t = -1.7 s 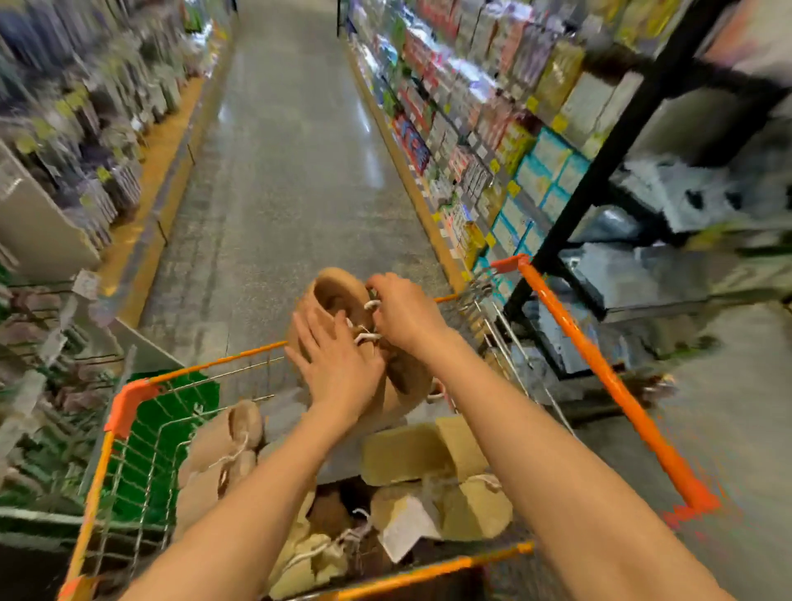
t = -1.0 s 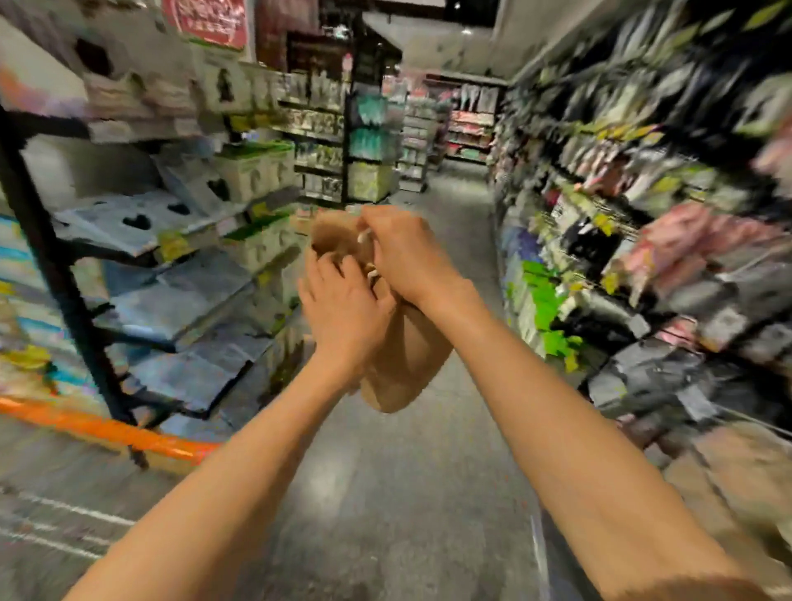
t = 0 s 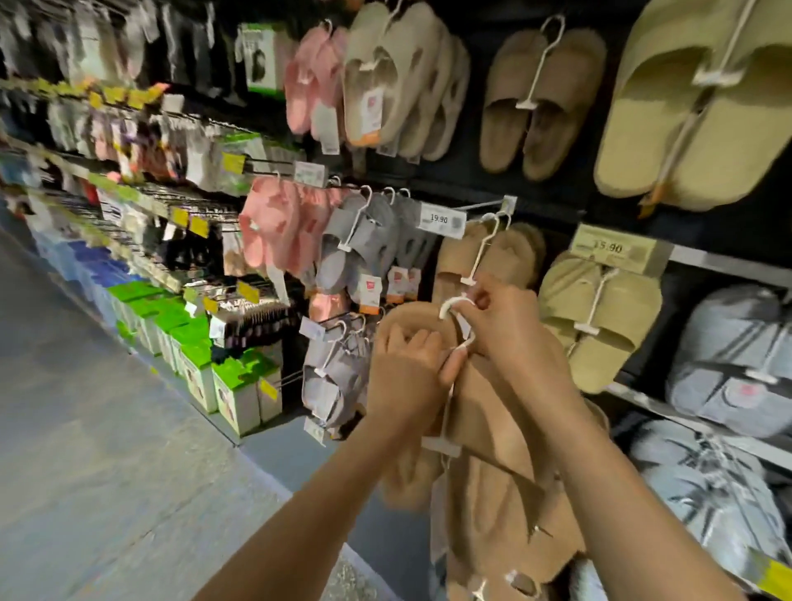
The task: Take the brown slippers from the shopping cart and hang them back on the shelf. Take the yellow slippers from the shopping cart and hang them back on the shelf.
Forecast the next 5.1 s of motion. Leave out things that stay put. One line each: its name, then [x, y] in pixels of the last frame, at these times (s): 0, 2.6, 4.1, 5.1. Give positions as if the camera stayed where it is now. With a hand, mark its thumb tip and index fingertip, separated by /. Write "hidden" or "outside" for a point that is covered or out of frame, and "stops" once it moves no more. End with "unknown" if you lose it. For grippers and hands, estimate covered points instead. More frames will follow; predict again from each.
brown slippers on white hanger: [455, 409] [434, 251] hidden hidden
left hand: [452, 342]/[431, 368] [477, 268]/[471, 267] unknown
right hand: [456, 298]/[464, 301] [493, 257]/[509, 251] unknown

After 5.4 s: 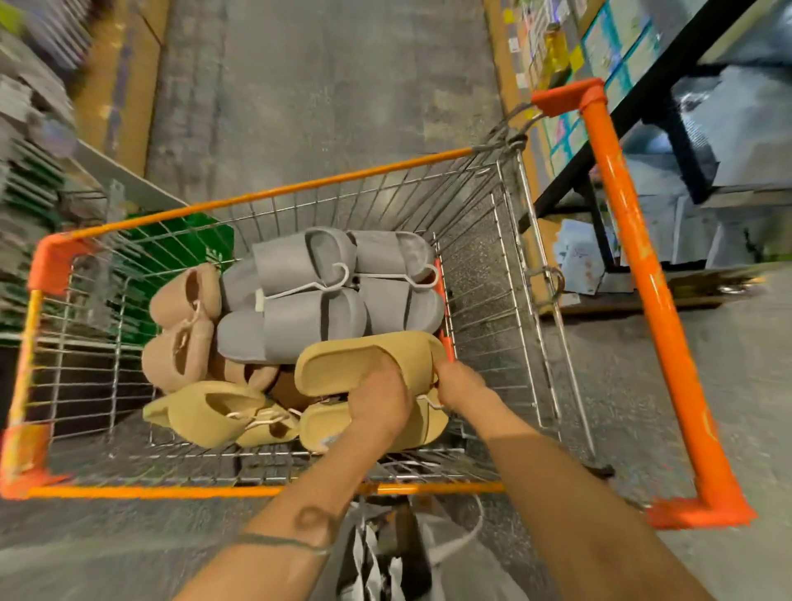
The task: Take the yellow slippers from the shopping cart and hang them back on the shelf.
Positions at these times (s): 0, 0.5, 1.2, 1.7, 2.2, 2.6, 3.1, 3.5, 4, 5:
yellow slippers on white hanger: [374, 390] [373, 391] [392, 358] [341, 206] [492, 139] outside hidden hidden hidden hidden
left hand: [403, 381]/[387, 360] [417, 394]/[406, 386] [391, 367]/[401, 369] [340, 241]/[338, 250] [502, 216]/[510, 196] outside unknown
right hand: [444, 388]/[438, 376] [450, 390]/[437, 388] [458, 309]/[450, 302] [352, 60]/[354, 99] outside unknown

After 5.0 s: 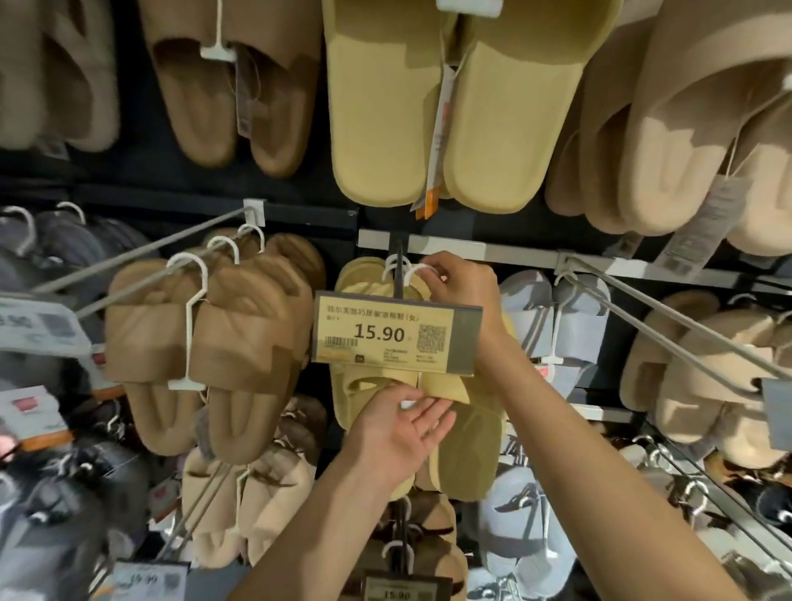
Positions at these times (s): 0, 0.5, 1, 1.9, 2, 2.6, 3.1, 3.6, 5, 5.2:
yellow slippers on white hanger: [418, 384] [382, 377] [384, 382] hidden hidden hidden hidden hidden hidden hidden
left hand: [433, 396]/[430, 377] [397, 397]/[401, 386] [395, 408]/[391, 392] unknown
right hand: [421, 265]/[420, 260] [405, 277]/[399, 281] [425, 317]/[414, 318] unknown

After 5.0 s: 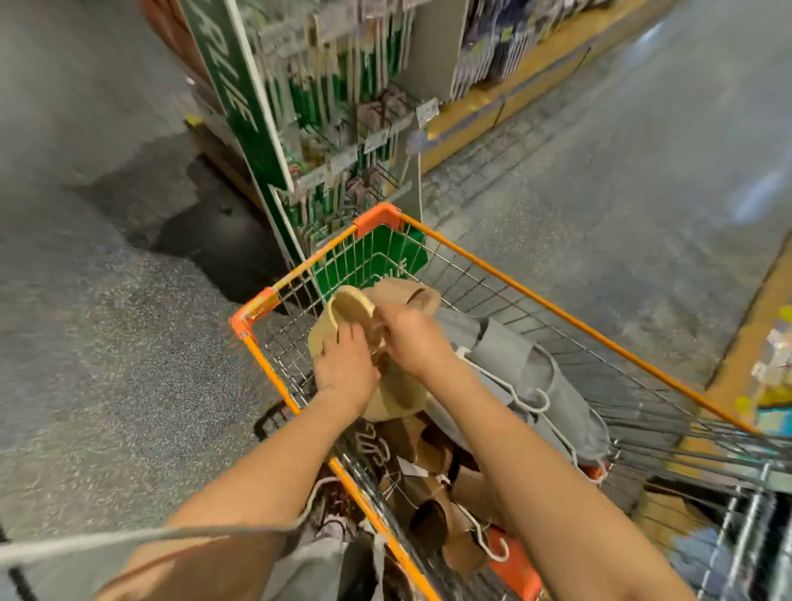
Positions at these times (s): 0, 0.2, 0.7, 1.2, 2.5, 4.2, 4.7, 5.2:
yellow slippers on white hanger: [369, 353] [365, 329] [22, 336] hidden hidden hidden hidden hidden
left hand: [374, 361]/[356, 326] [352, 335]/[333, 304] outside unknown
right hand: [388, 328]/[380, 321] [364, 278]/[362, 273] outside unknown

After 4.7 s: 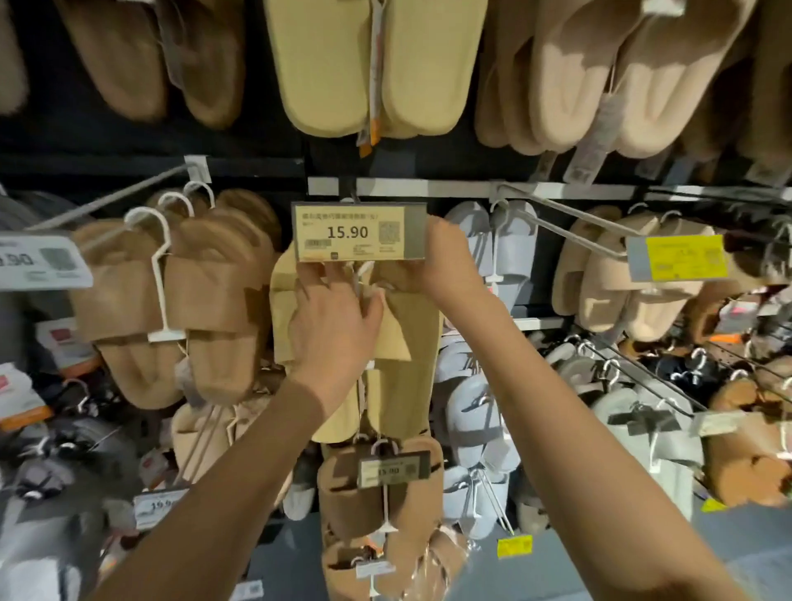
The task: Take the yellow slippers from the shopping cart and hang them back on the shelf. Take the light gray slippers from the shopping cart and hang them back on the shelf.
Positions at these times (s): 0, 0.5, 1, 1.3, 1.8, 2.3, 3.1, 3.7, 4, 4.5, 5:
yellow slippers on white hanger: [361, 341] [473, 370] stops
left hand: [374, 287]/[330, 276] outside unknown
right hand: [395, 252]/[397, 241] outside unknown

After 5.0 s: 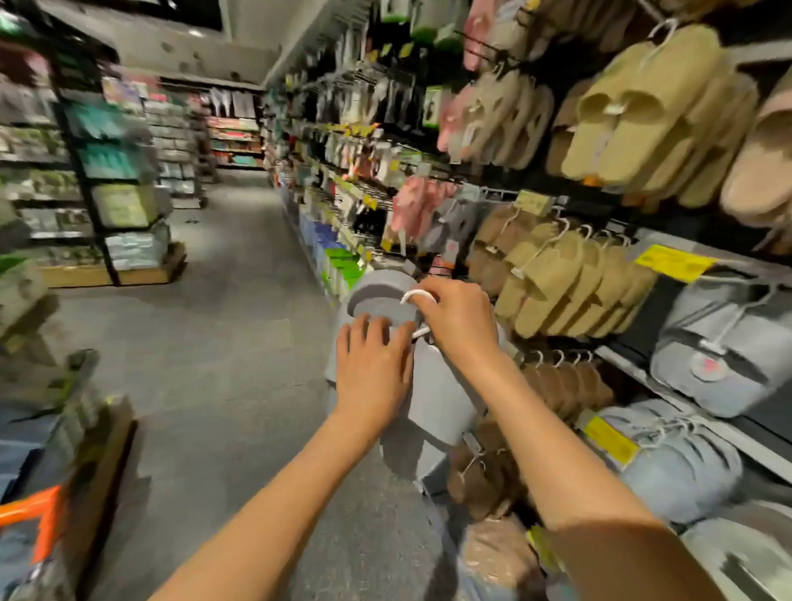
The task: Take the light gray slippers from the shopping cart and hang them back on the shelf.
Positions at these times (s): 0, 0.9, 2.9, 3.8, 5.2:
light gray slippers on white hanger: [415, 369] [641, 405] [698, 328] [703, 317] hidden
left hand: [405, 351]/[401, 340] [672, 356]/[661, 367] [713, 318]/[706, 318] [747, 360]/[744, 374] unknown
right hand: [415, 291]/[406, 295] [696, 327]/[691, 341] [747, 273]/[738, 284] [776, 332]/outside unknown

